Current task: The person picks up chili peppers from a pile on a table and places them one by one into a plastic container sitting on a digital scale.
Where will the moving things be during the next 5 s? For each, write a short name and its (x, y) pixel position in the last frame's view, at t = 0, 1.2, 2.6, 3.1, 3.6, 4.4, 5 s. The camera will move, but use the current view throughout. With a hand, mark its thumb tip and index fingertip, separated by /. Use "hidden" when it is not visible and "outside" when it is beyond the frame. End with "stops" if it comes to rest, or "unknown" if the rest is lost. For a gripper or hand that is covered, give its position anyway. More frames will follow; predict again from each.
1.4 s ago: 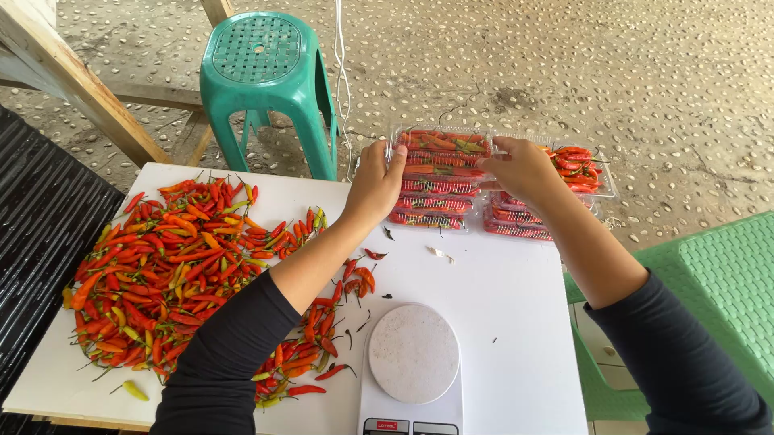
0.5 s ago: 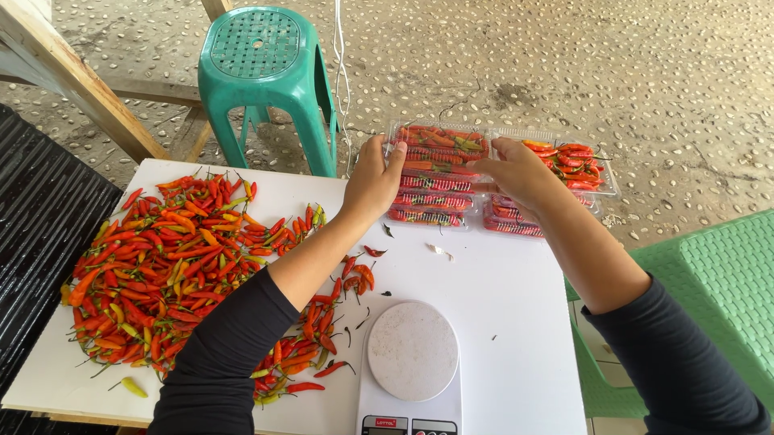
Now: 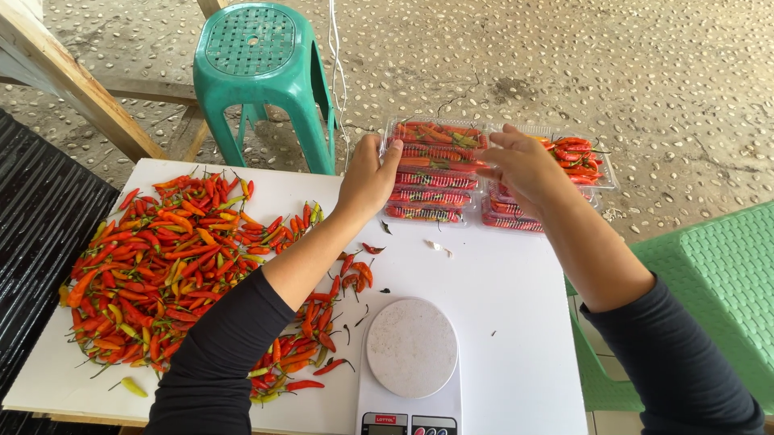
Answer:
left hand: (396, 140)/(384, 145) (381, 155)/(377, 170) outside outside outside outside outside
right hand: (474, 154)/(488, 136) (474, 255)/(467, 239) outside outside outside outside outside

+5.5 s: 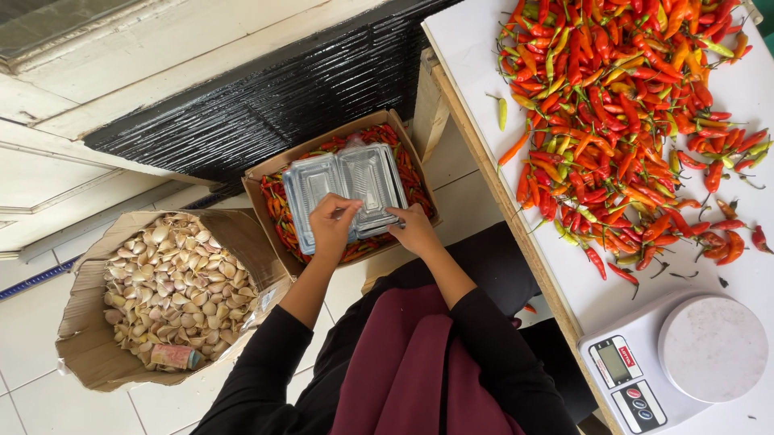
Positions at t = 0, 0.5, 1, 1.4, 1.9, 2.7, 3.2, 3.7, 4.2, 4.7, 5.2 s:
clear plastic clamshell container: (345, 185) (329, 143) (721, 299) outside outside outside outside outside outside outside outside
handful of red and orange chilies: hidden hidden hidden hidden hidden hidden hidden hidden (666, 114) (688, 153) (664, 162)
left hand: (360, 202)/(356, 203) (300, 189)/(324, 188) (556, 332)/(568, 338) (716, 341)/(713, 361) (751, 340)/(764, 337) (735, 333)/(765, 333) (728, 321)/(761, 336) (713, 335)/(732, 337) (705, 331)/(732, 332) (715, 332)/(735, 333) (707, 334)/(726, 335)
right hand: (389, 225)/(388, 209) (392, 214)/(390, 201) (751, 285)/(665, 290) outside (753, 408)/(769, 387) outside outside (655, 150)/(683, 105) (645, 120)/(655, 111) (683, 171)/(689, 145) (667, 164)/(655, 166)

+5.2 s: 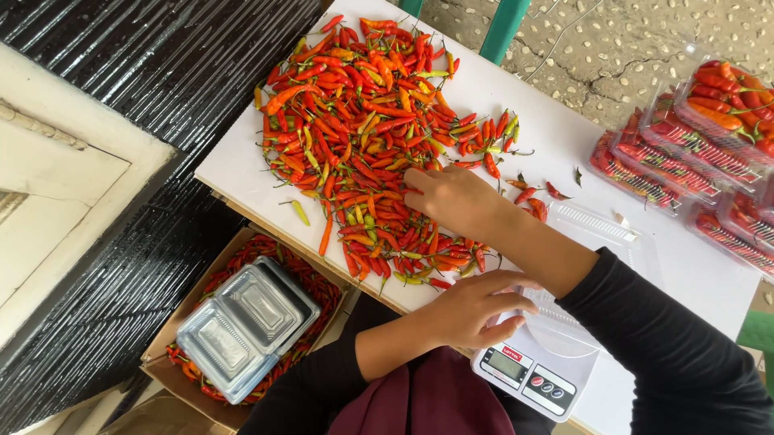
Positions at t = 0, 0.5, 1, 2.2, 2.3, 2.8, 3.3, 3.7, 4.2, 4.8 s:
clear plastic clamshell container: (583, 275) (585, 278) (592, 274) (592, 275) (593, 276) (592, 276) (593, 276) (596, 285) (601, 285) (610, 290)
handful of red and orange chilies: (421, 193) (446, 207) (440, 212) (436, 236) (435, 236) (438, 237) (480, 222) (546, 227) (581, 288) (581, 298)
left hand: (520, 320)/(534, 312) (523, 320)/(538, 310) (520, 319)/(536, 308) (520, 316)/(536, 305) (519, 317)/(536, 306) (517, 316)/(534, 304) (525, 320)/(539, 310) (528, 319)/(542, 311) (530, 320)/(545, 312) (538, 320)/(552, 314)
right hand: (425, 194)/(417, 200) (454, 220)/(450, 208) (440, 214)/(439, 208) (451, 246)/(435, 237) (449, 244)/(434, 239) (447, 246)/(439, 237) (478, 228)/(474, 210) (540, 239)/(543, 239) (568, 304)/(566, 274) (571, 307)/(576, 281)

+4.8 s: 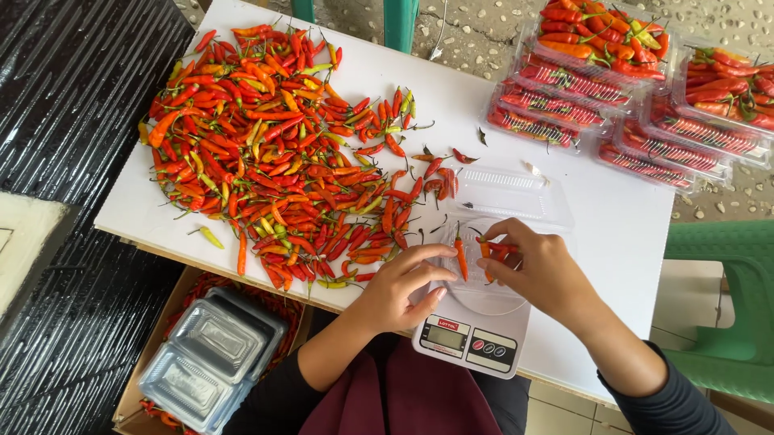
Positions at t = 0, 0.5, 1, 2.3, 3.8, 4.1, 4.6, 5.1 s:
clear plastic clamshell container: (502, 242) (504, 244) (502, 243) (511, 243) (512, 242) (520, 242) stops
handful of red and orange chilies: (493, 255) (473, 254) (476, 249) (508, 255) (525, 254) (525, 259) (525, 254) (521, 249)
left hand: (443, 288)/(455, 279) (443, 288)/(455, 280) (441, 289)/(454, 281) (449, 294)/(463, 281) stops
right hand: (486, 266)/(486, 240) (469, 263)/(468, 237) (486, 246)/(479, 243) (498, 263)/(496, 249) (526, 254)/(518, 248) (507, 271)/(509, 268) (504, 269)/(501, 263) (504, 276)/(486, 266)

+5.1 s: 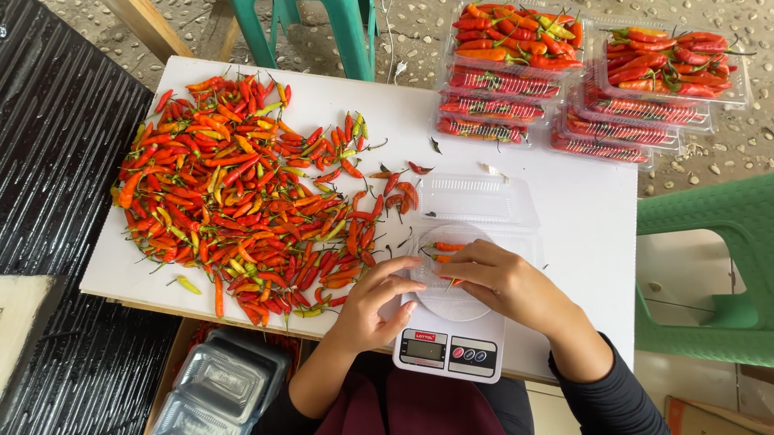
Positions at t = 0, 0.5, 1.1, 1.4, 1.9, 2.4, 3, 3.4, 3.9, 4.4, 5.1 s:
clear plastic clamshell container: (469, 244) (471, 243) (470, 245) (470, 244) (469, 243) (468, 246) (459, 243) (452, 242) (455, 242) (459, 242) (463, 238)
red chili pepper: hidden hidden hidden hidden hidden hidden hidden hidden hidden (462, 250) (450, 282)
right hand: (459, 280)/(438, 274) (447, 273)/(435, 262) (456, 272)/(446, 269) (461, 265)/(463, 249) (468, 269)/(468, 260) (463, 273)/(460, 267) (446, 273)/(445, 268) (407, 250)/(400, 241) (380, 213)/(379, 218) (482, 231)/(469, 221) (473, 289)/(463, 277)

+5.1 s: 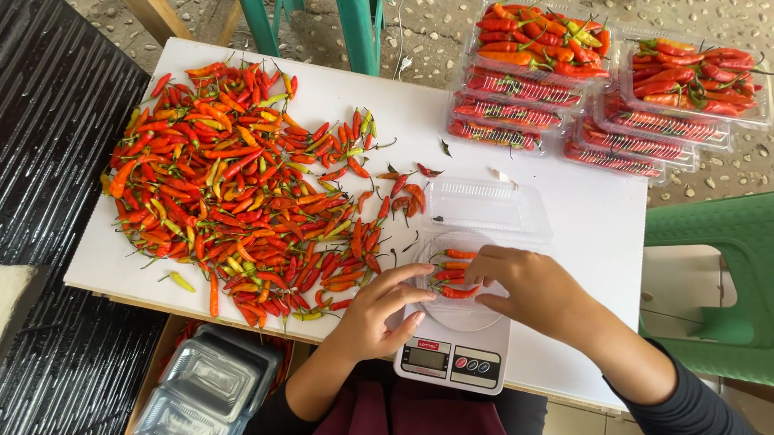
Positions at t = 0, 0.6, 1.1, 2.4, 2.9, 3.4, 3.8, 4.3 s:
clear plastic clamshell container: (476, 249) (481, 253) (480, 254) (455, 246) (458, 247) (462, 248) stops
red chili pepper: (457, 291) (447, 290) (451, 284) (445, 281) stops
small orange-red chili pepper: hidden hidden hidden (367, 228) (371, 236) (369, 226) (436, 249) (450, 261)
left hand: (420, 312)/(432, 297) (421, 311)/(432, 300) (420, 314)/(431, 300) (409, 312)/(419, 306) (410, 311)/(420, 306) (410, 310)/(421, 307) stops
right hand: (481, 300)/(471, 287) (450, 293)/(450, 289) (448, 285)/(447, 279) (384, 222)/(382, 233) (395, 227)/(389, 245) (388, 226)/(383, 235) (445, 244)/(453, 251) (456, 258)/(463, 256)

